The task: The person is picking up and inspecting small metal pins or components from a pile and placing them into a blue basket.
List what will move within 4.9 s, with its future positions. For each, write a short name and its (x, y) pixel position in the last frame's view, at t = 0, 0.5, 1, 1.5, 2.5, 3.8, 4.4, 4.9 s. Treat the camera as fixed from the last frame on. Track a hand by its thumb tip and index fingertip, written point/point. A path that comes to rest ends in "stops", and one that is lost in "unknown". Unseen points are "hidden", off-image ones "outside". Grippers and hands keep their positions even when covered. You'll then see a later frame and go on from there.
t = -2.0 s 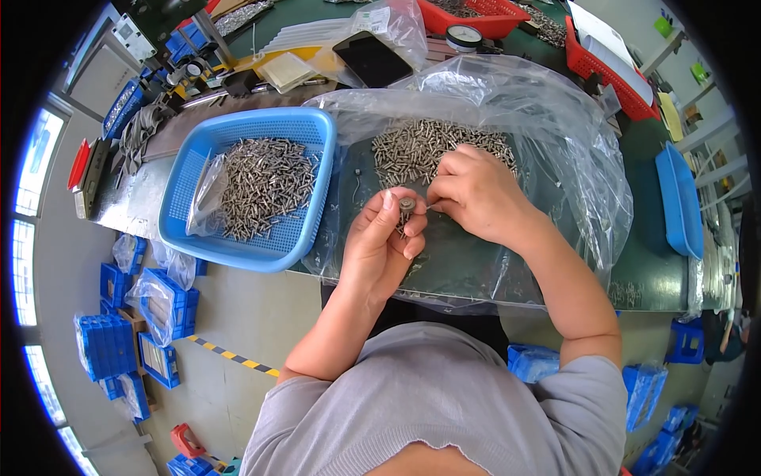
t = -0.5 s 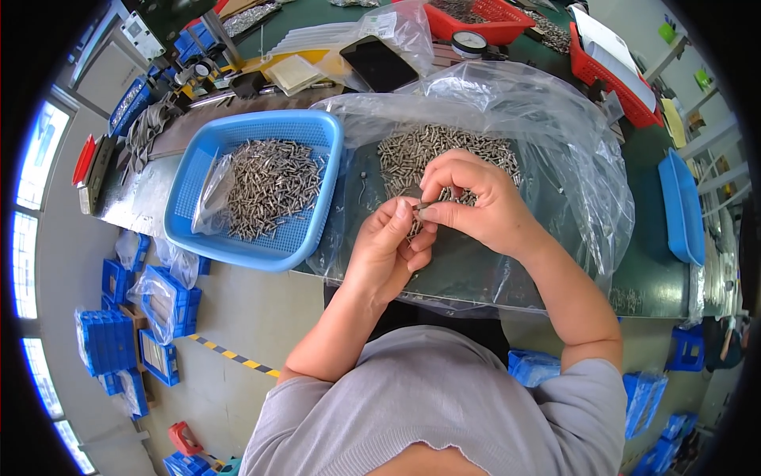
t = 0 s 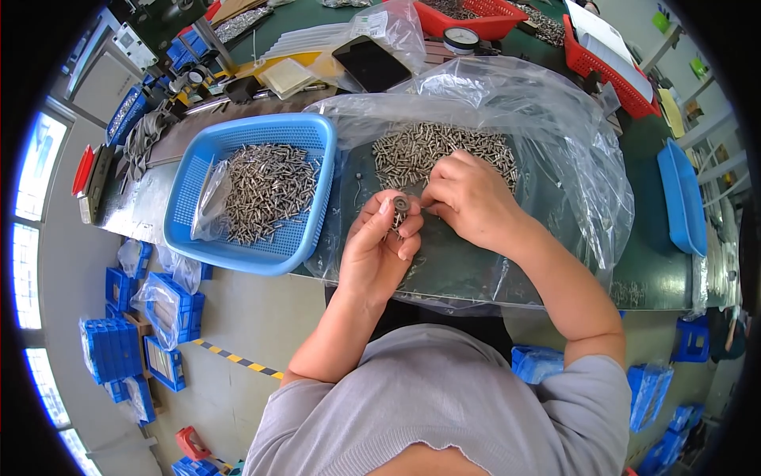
small round metal ring gauge: (401, 203) (415, 210) (416, 214) (370, 205) (364, 203) (426, 214) (431, 222) (431, 221)
handful of small metal pins: (397, 221) (410, 225) (413, 230) (376, 222) (366, 219) (422, 226) hidden hidden
small metal pin: hidden hidden hidden hidden (427, 199) (429, 213) (433, 223) (433, 221)
left hand: (381, 200)/(395, 198) (400, 203)/(412, 205) (404, 205)/(421, 211) (346, 198)/(376, 199) (339, 201)/(363, 194) (409, 200)/(427, 209) (417, 200)/(428, 222) (421, 199)/(430, 225)
right hand: (438, 209)/(435, 200) (427, 204)/(431, 201) (426, 216)/(429, 202) (421, 207)/(415, 203) (442, 200)/(443, 194) (435, 206)/(445, 211) (435, 221)/(445, 216) (432, 226)/(438, 208)

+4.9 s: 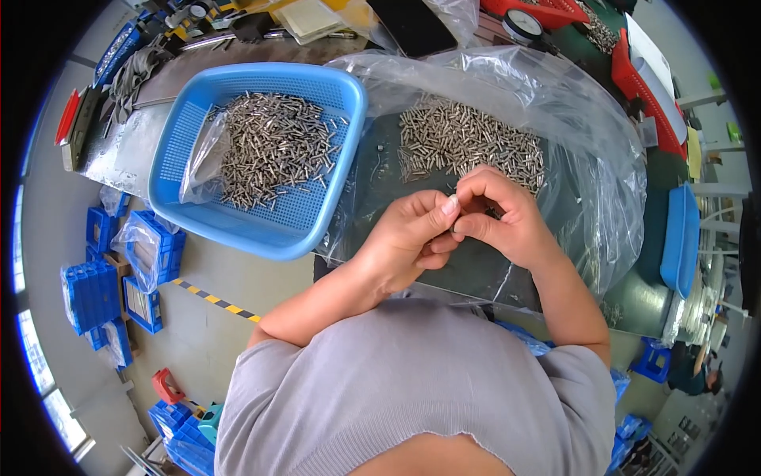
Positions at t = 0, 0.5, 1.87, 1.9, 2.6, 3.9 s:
small metal pin: hidden hidden (472, 190) (475, 189) (461, 206) (464, 214)
left hand: (451, 195)/(452, 222) (442, 193)/(460, 210) (440, 193)/(456, 198) (440, 193)/(456, 198) (445, 195)/(458, 202) (449, 198)/(461, 212)
right hand: (455, 224)/(464, 205) (461, 225)/(473, 211) (483, 186)/(487, 182) (485, 186)/(489, 183) (473, 213)/(481, 211) (475, 219)/(483, 215)

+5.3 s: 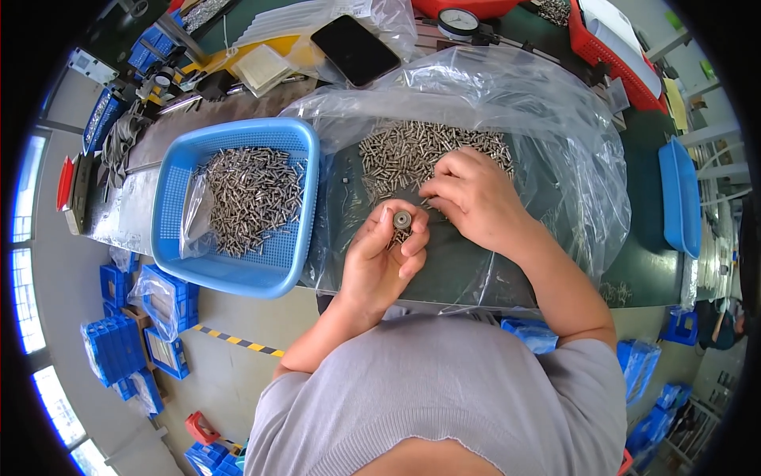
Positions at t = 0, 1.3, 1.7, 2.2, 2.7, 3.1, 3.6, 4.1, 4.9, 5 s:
small metal pin: hidden (423, 207) (425, 202) (417, 226) (413, 218) hidden hidden hidden hidden hidden
small metal pin: hidden hidden hidden hidden hidden (419, 202) (420, 207) (415, 226) (418, 215) (418, 220)
left hand: (381, 208)/(410, 206) (379, 209)/(406, 208) (385, 210)/(408, 211) (395, 209)/(411, 213) (395, 207)/(419, 211) (374, 208)/(402, 201) (390, 212)/(411, 208) (392, 210)/(413, 212) stops
right hand: (438, 200)/(436, 192) (438, 210)/(437, 206) (439, 198)/(438, 196) (430, 223)/(437, 216) (424, 222)/(425, 206) (434, 204)/(432, 194) (434, 204)/(434, 200) (426, 226)/(433, 217) (429, 219)/(437, 206) (430, 221)/(436, 212)

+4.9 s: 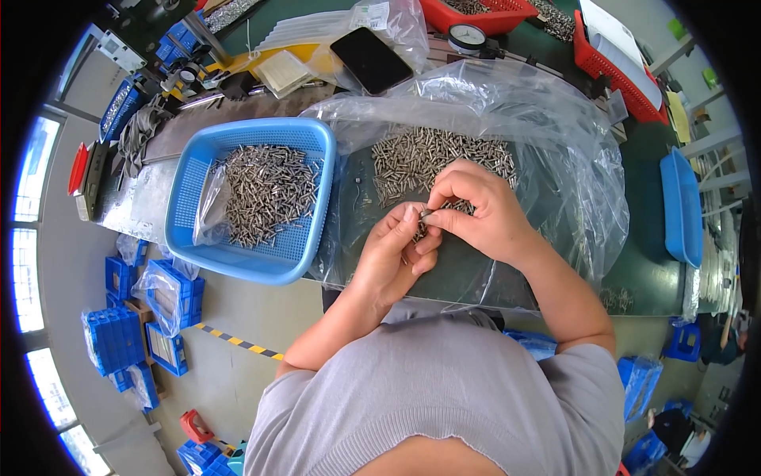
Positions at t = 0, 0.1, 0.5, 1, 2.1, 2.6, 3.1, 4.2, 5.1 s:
small round metal ring gauge: (423, 217) (422, 220) (409, 213) (413, 215) (420, 219) (406, 205) (233, 179) (418, 201) (428, 214)
handful of small metal pins: (420, 232) (418, 233) (407, 229) (411, 230) (417, 234) (404, 221) (245, 199) hidden hidden
small metal pin: hidden hidden (436, 200) (433, 196) (420, 215) (430, 192) hidden hidden hidden
left hand: (409, 206)/(429, 214) (406, 206)/(429, 211) (389, 202)/(415, 202) (393, 204)/(417, 204) (403, 203)/(428, 211) (385, 199)/(408, 193) (215, 177)/(242, 159) (401, 188)/(424, 190) (412, 202)/(425, 204)
right hand: (435, 218)/(443, 205) (437, 219)/(442, 210) (447, 203)/(449, 191) (441, 200)/(446, 197) (432, 224)/(429, 211) (445, 202)/(440, 190) (446, 198)/(446, 195) (452, 208)/(454, 202) (439, 208)/(444, 207)

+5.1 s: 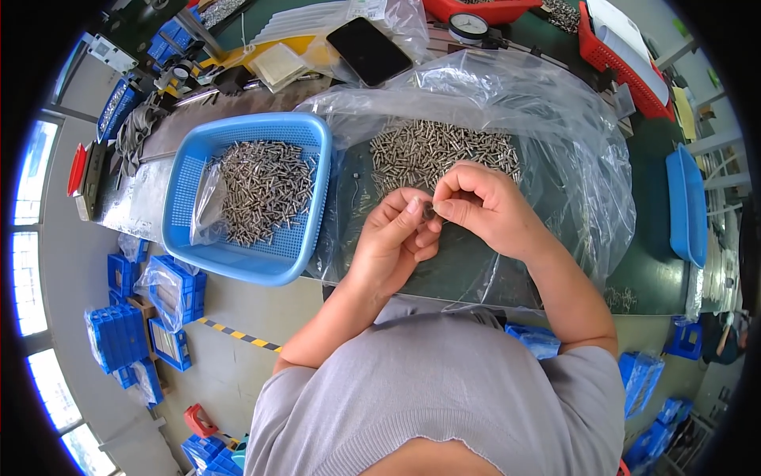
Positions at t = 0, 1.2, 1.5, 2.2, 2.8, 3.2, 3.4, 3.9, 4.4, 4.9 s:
small round metal ring gauge: (428, 211) (413, 196) (413, 200) (424, 207) (431, 215) (431, 216) (428, 211) (421, 201) (420, 200) (427, 205)
small metal pin: hidden (450, 203) (445, 206) (436, 205) (435, 217) hidden hidden hidden hidden hidden
left hand: (411, 199)/(425, 201) (396, 191)/(421, 187) (395, 194)/(419, 190) (407, 199)/(423, 199) (417, 204)/(427, 210) (420, 201)/(429, 214) (419, 200)/(427, 219) (405, 194)/(426, 192) (403, 195)/(426, 189) (411, 200)/(428, 192)
right hand: (439, 205)/(445, 204) (466, 206)/(464, 194) (459, 207)/(459, 201) (444, 209)/(455, 202) (441, 221)/(452, 211) (434, 225)/(447, 210) (434, 225)/(444, 206) (461, 192)/(462, 182) (457, 200)/(458, 194) (441, 199)/(443, 195)

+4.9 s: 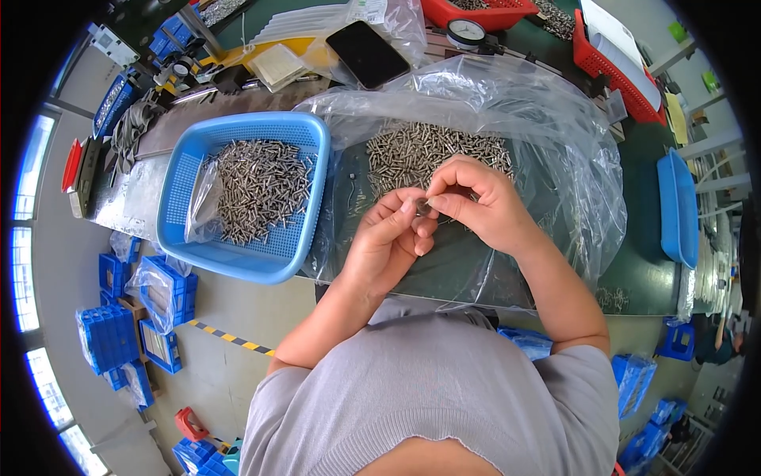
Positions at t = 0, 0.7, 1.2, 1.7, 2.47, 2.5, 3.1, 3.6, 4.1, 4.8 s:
small metal pin: hidden hidden hidden hidden hidden hidden (446, 208) (439, 192) (430, 206) hidden
left hand: (406, 201)/(422, 193) (409, 201)/(423, 199) (408, 202)/(422, 200) (410, 199)/(424, 202) (413, 200)/(423, 212) (413, 199)/(423, 211) (401, 196)/(418, 192) (401, 196)/(421, 193) (414, 199)/(427, 201) (404, 195)/(425, 194)
right hand: (436, 200)/(438, 196) (435, 209)/(436, 205) (433, 206)/(433, 203) (432, 206)/(434, 205) (432, 213)/(436, 202) (432, 212)/(436, 201) (460, 208)/(456, 201) (450, 190)/(454, 186) (437, 204)/(442, 203) (460, 213)/(456, 202)

